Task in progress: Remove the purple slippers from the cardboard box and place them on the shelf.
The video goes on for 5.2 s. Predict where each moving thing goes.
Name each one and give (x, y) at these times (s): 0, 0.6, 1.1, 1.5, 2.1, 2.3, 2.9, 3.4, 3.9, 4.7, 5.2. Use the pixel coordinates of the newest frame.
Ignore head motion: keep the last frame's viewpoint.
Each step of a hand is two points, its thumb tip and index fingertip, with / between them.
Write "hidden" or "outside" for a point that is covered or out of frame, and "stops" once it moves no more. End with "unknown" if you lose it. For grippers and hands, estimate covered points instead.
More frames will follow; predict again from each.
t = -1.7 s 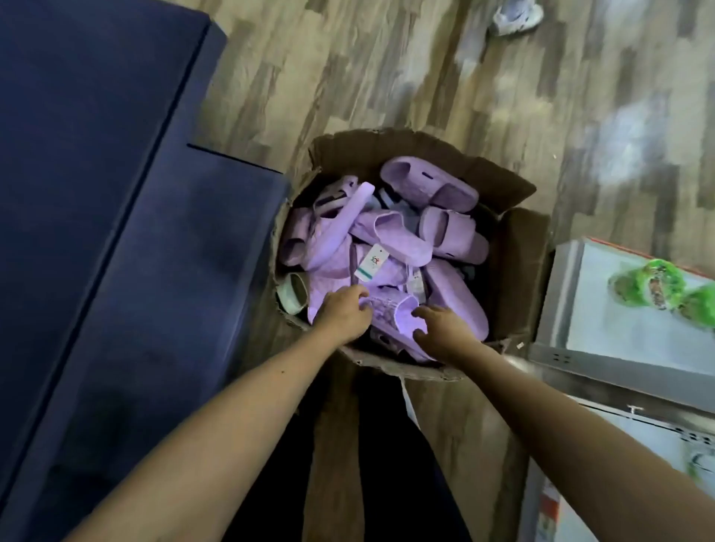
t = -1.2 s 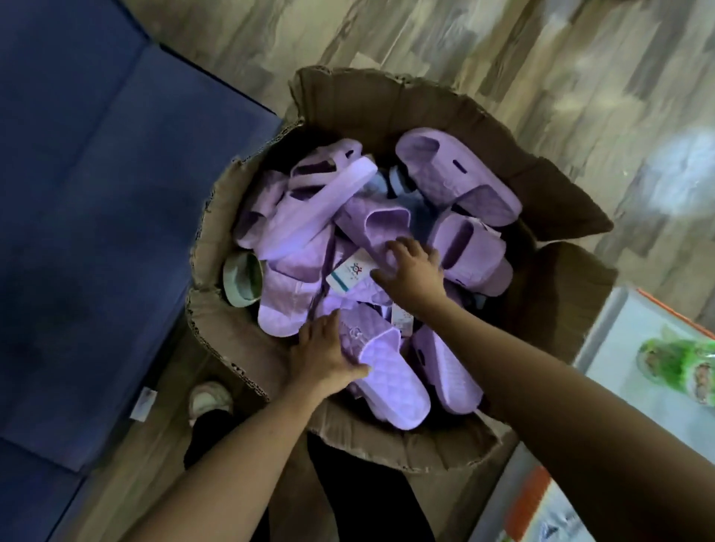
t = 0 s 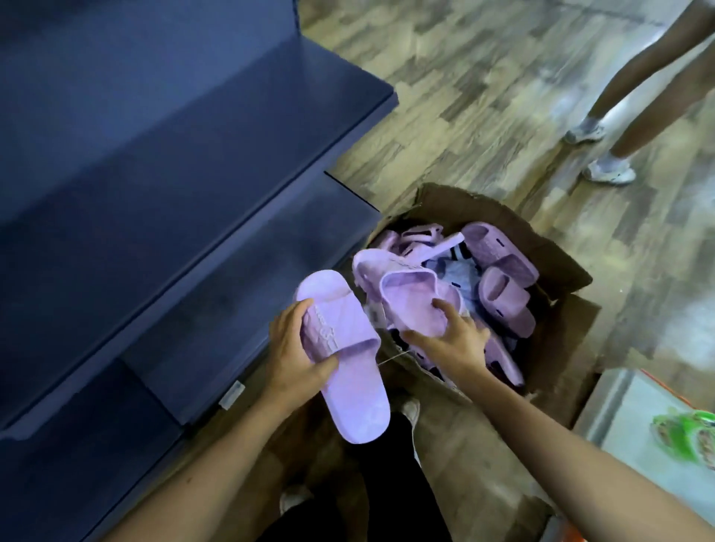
purple slipper: (344, 352) outside hidden hidden hidden hidden hidden hidden hidden hidden hidden
purple slipper: (402, 293) outside hidden hidden hidden hidden hidden hidden hidden hidden hidden
left hand: (345, 353)/(316, 298) outside unknown
right hand: (400, 323)/(429, 300) (26, 398)/(114, 257) unknown

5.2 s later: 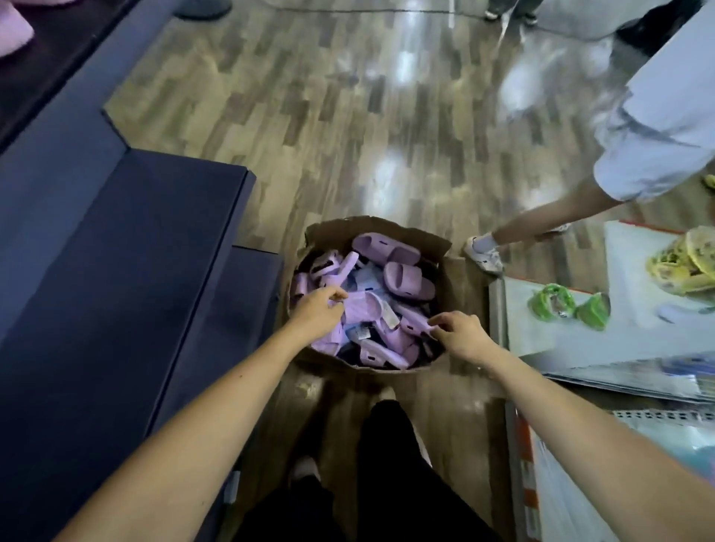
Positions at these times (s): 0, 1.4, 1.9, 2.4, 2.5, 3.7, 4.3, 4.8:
purple slipper: (408, 280) (401, 293) (370, 286) (362, 301) (362, 303) (321, 347) outside hidden
purple slipper: (385, 248) (385, 248) (385, 248) (385, 248) (384, 251) (368, 319) (323, 420) hidden
left hand: (338, 302)/(345, 294) (379, 290)/(373, 286) (371, 285)/(358, 299) (358, 300)/(351, 312) (357, 303)/(350, 314) (329, 352)/(322, 351) (248, 530)/(246, 539) unknown
right hand: (432, 325)/(428, 323) (399, 283)/(406, 289) (376, 291)/(382, 292) (375, 253)/(379, 258) (376, 256)/(380, 259) (376, 325)/(371, 329) (311, 455)/(290, 448) unknown

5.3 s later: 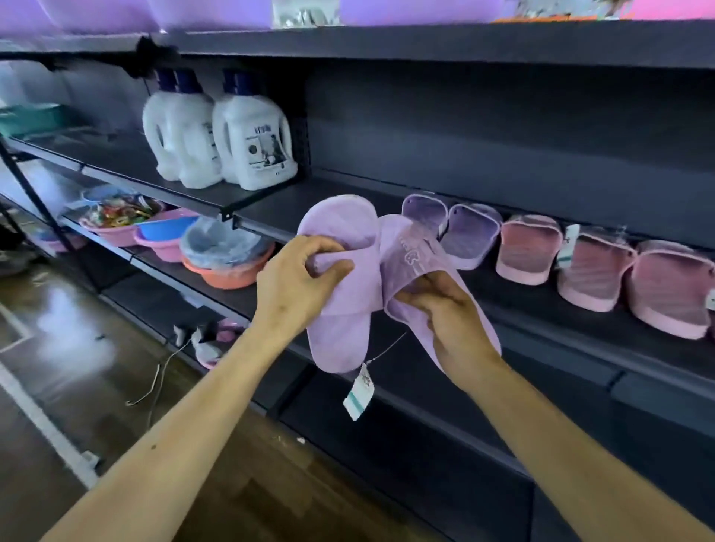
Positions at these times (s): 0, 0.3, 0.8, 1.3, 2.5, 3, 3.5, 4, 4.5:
purple slipper: (340, 282) (316, 218) (326, 210) (323, 210) (330, 191) hidden hidden hidden hidden
purple slipper: (430, 288) (376, 220) (369, 205) (369, 205) (369, 202) hidden hidden hidden hidden
left hand: (349, 260)/(347, 251) (336, 224)/(324, 191) (349, 176)/(339, 177) (358, 189)/(365, 192) (516, 253)/(528, 255) outside outside outside outside
right hand: (399, 304)/(391, 271) (366, 219)/(361, 201) (364, 197)/(355, 187) (358, 212)/(370, 195) (528, 304)/(530, 279) outside outside unknown

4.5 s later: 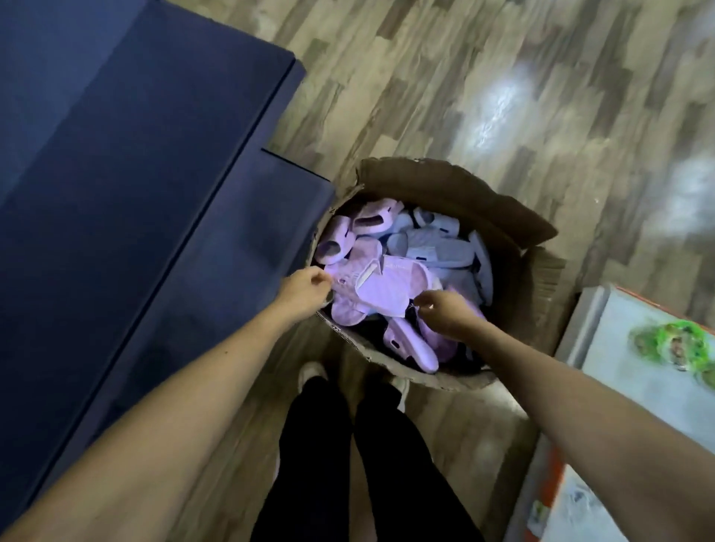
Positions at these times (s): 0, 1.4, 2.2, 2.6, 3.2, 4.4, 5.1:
purple slipper: (380, 285) (356, 279) (276, 309) (276, 290) (168, 190) (172, 114) (171, 83)
purple slipper: (378, 215) (378, 215) (384, 269) (366, 264) (212, 137) (200, 56) (192, 29)
left hand: (326, 280)/(334, 280) (350, 275)/(343, 243) (269, 313)/(283, 279) (268, 293)/(270, 263) (142, 181)/(116, 155) (200, 131)/(173, 98) (204, 106)/(174, 81)
right hand: (424, 306)/(416, 304) (404, 279)/(408, 271) (360, 274)/(356, 261) (346, 260)/(340, 246) (181, 165)/(176, 121) (194, 101)/(182, 80) (237, 85)/(228, 61)

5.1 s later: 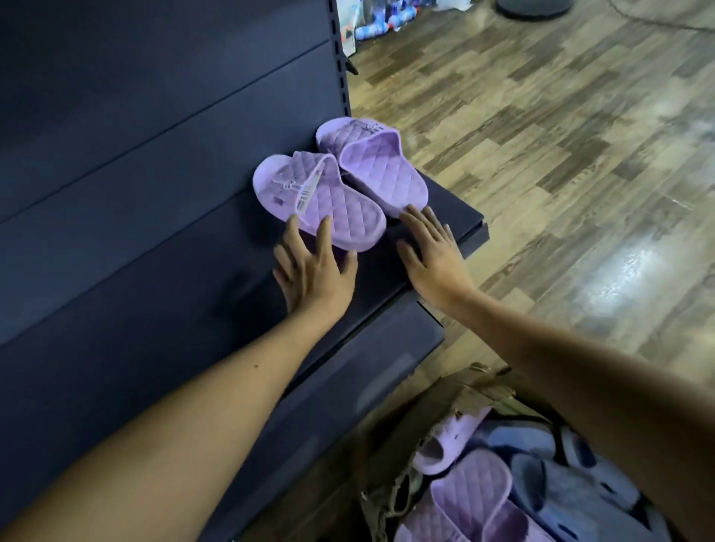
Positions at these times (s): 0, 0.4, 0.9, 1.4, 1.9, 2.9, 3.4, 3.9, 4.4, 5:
purple slipper: (458, 503) (458, 503) (461, 506) outside outside outside (428, 497) (191, 379) (187, 358) (188, 299)
purple slipper: (450, 439) (450, 439) (450, 439) (450, 439) (450, 438) (535, 506) (530, 454) (298, 329) (280, 307) (277, 240)
left hand: (353, 253)/(332, 217) (461, 481)/(465, 475) outside/(434, 527) outside/(414, 501) outside/(410, 491) outside/(458, 525) (417, 493)/(391, 414) (163, 353)/(169, 300) (234, 416)/(224, 363) (232, 338)/(218, 292)
right hand: (401, 239)/(400, 210) (497, 455)/(484, 429) outside/(457, 502) outside (476, 463)/(478, 425) (493, 525)/outside (482, 468)/(483, 488) (248, 356)/(253, 345) (226, 404)/(240, 340) (240, 292)/(232, 257)

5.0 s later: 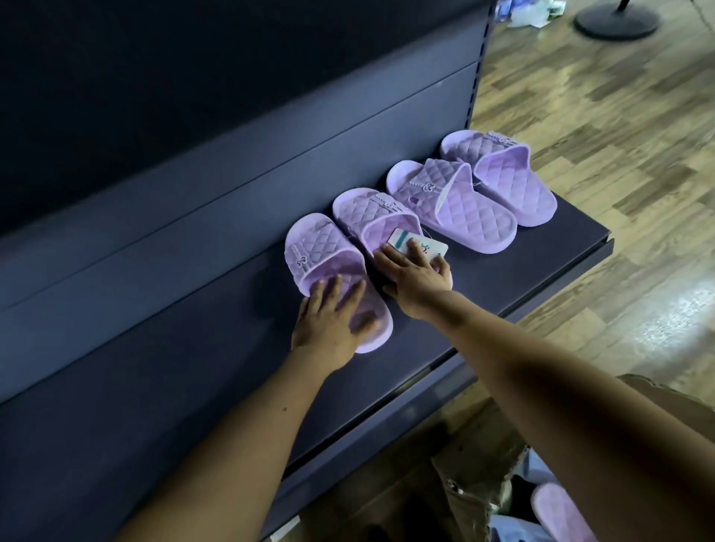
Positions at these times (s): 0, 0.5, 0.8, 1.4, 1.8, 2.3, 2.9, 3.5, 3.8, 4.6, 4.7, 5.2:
purple slipper: (391, 237) (382, 248) stops
purple slipper: (562, 514) (562, 514) (562, 514) (562, 514) outside (603, 488) (607, 480) (613, 491) (594, 491) (582, 476) (593, 476) (587, 446)
purple slipper: outside outside outside outside outside outside outside outside outside outside outside (703, 511)
left hand: (378, 318)/(358, 277) (391, 329)/(381, 298) (552, 472)/(555, 456) outside outside (669, 535)/(646, 541) (666, 525)/(656, 530) (675, 532)/(675, 530) (646, 527)/(648, 516) (668, 539)/(653, 502) (674, 532)/(666, 509) (681, 501)/(669, 503)
right hand: (382, 279)/(373, 247) (465, 333)/(462, 296) (604, 472)/(589, 436) outside outside outside outside outside outside outside outside (714, 541)/outside

